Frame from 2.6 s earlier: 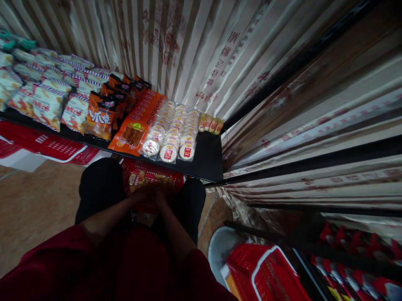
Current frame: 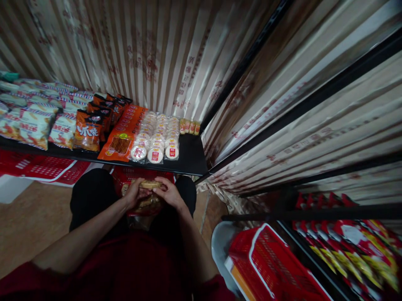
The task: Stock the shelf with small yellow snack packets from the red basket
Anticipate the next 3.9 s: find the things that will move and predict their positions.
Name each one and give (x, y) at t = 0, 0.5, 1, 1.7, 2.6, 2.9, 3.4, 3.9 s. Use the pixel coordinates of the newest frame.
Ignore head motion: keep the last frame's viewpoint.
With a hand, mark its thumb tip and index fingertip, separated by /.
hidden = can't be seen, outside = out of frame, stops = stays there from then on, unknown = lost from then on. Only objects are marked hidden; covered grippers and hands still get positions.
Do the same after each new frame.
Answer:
small yellow snack packet: (150, 185) (161, 182) (172, 178) (182, 170) (187, 162) (189, 161) (193, 154) (193, 148)
left hand: (145, 181)/(149, 184) (155, 181)/(165, 192) (167, 179)/(173, 182) (183, 170)/(181, 169) (186, 161)/(186, 164) (188, 159)/(188, 162) (192, 153)/(192, 154) (191, 150)/(192, 147)
right hand: (155, 190)/(154, 181) (167, 180)/(165, 175) (178, 169)/(176, 172) (188, 168)/(184, 172) (187, 169)/(188, 163) (187, 168)/(189, 162) (191, 160)/(193, 156) (192, 153)/(194, 150)

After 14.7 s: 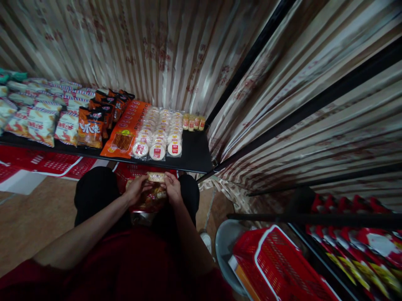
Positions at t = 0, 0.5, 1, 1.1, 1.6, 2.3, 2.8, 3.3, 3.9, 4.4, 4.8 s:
small yellow snack packet: (156, 177) (167, 174) (175, 174) (177, 175) (183, 173) (183, 173) (188, 169) (187, 169) (190, 165) (194, 158) (199, 152)
left hand: (149, 177)/(150, 178) (159, 177)/(161, 178) (170, 179)/(169, 170) (171, 179)/(173, 174) (180, 182)/(179, 176) (180, 182)/(182, 175) (187, 173)/(182, 172) (180, 171)/(181, 171) (187, 161)/(185, 158) (193, 157)/(195, 153) (198, 150)/(197, 145)
right hand: (163, 176)/(165, 174) (176, 171)/(174, 171) (184, 169)/(182, 169) (186, 169)/(183, 169) (194, 167)/(187, 167) (194, 166)/(189, 167) (199, 163)/(192, 165) (196, 165)/(192, 164) (197, 168)/(196, 163) (195, 164)/(198, 157) (198, 156)/(201, 152)

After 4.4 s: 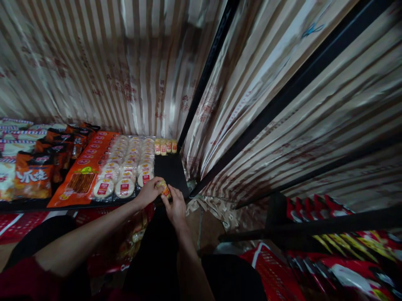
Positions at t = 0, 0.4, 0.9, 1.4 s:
small yellow snack packet: (164, 188) (169, 180) (174, 163) (173, 152)
left hand: (162, 188)/(164, 182) (168, 178)/(167, 172) (171, 167)/(173, 165) (173, 159)/(175, 157)
right hand: (165, 196)/(168, 186) (169, 185)/(173, 179) (173, 168)/(176, 164) (175, 160)/(176, 155)

